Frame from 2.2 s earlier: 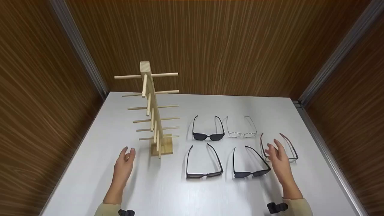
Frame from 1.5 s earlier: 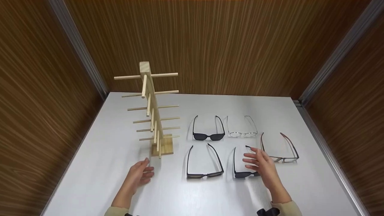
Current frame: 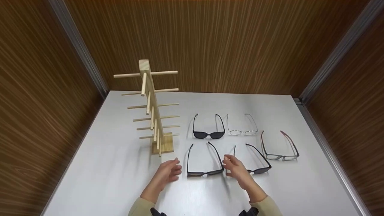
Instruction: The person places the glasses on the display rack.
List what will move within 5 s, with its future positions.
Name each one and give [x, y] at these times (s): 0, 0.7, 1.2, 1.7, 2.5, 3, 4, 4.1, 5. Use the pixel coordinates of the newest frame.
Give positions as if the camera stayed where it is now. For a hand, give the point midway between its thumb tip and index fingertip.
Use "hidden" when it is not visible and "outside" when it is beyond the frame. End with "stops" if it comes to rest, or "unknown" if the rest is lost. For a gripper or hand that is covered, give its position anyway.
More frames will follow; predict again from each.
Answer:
brown-lens sunglasses: [205, 173] [205, 173] [201, 175] [200, 175] [198, 169] [193, 167] [177, 167] [175, 167] [162, 163]
left hand: [181, 159] [190, 161] [190, 163] [189, 162] [185, 156] [178, 156] [162, 156] [160, 156] [148, 153]
right hand: [227, 155] [223, 159] [221, 162] [220, 162] [219, 155] [213, 154] [197, 152] [195, 152] [182, 149]

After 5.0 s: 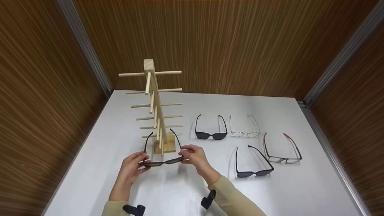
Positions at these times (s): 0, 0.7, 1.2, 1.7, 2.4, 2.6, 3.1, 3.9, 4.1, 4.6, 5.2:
brown-lens sunglasses: [164, 162] [163, 154] stops
left hand: [150, 152] [149, 144] [150, 142] [150, 143] [145, 148] [146, 151] [151, 157] [161, 163] [165, 164] [181, 163] [195, 161]
right hand: [184, 149] [184, 143] [183, 142] [183, 143] [191, 147] [194, 149] [198, 152] [210, 156] [214, 155] [229, 155] [246, 157]

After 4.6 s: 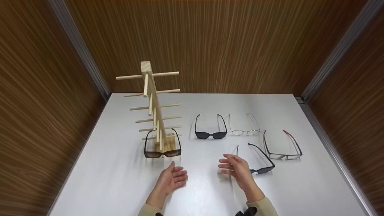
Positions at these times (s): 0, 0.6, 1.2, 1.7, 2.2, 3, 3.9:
black sunglasses: [256, 171] [256, 171] [256, 171] [256, 171] [256, 171] [255, 171] [245, 164]
left hand: [182, 164] [196, 161] [206, 161] [217, 162] [228, 165] [240, 165] [232, 156]
right hand: [229, 154] [246, 155] [280, 157] [283, 155] [275, 157] [269, 160] [263, 155]

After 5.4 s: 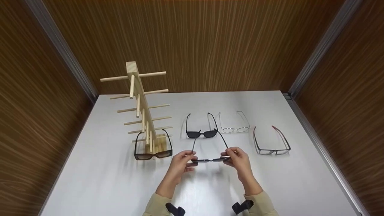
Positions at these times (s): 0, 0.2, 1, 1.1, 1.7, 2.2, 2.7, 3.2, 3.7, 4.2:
black sunglasses: [211, 160] [207, 159] [188, 159] [186, 159] [174, 161] [166, 161] [155, 157] [153, 152] [151, 148] [151, 147]
left hand: [198, 153] [194, 152] [174, 152] [172, 153] [159, 156] [149, 157] [139, 153] [137, 147] [135, 143] [136, 142]
right hand: [230, 149] [226, 147] [208, 146] [206, 146] [194, 147] [184, 145] [175, 141] [171, 135] stops

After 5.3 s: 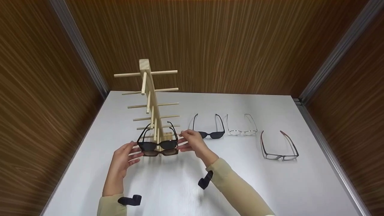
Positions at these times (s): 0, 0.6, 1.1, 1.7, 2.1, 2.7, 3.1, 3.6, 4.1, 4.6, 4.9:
left hand: [139, 141] [141, 152] [150, 159] [164, 161] [175, 161] [188, 158] [197, 152] [198, 142] [195, 133] [196, 129] [197, 129]
right hand: [183, 133] [191, 137] [197, 143] [205, 146] [209, 148] [218, 149] [224, 146] [229, 139] [232, 133] [228, 132] [226, 131]

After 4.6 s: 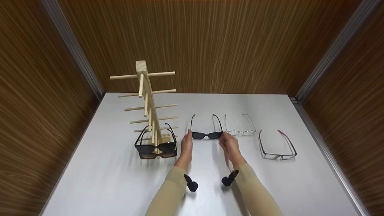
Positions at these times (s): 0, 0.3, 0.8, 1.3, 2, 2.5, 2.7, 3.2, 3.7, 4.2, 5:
black sunglasses: [206, 135] [207, 135] [207, 137] [207, 138] [209, 139] [210, 141] [210, 141] [211, 143] [210, 146] [206, 147] [192, 150]
left hand: [194, 130] [195, 130] [195, 132] [197, 133] [197, 133] [198, 135] [197, 136] [197, 137] [194, 138] [188, 139] [172, 145]
right hand: [226, 132] [225, 132] [225, 133] [226, 134] [229, 135] [231, 136] [231, 137] [232, 140] [232, 141] [229, 140] [215, 139]

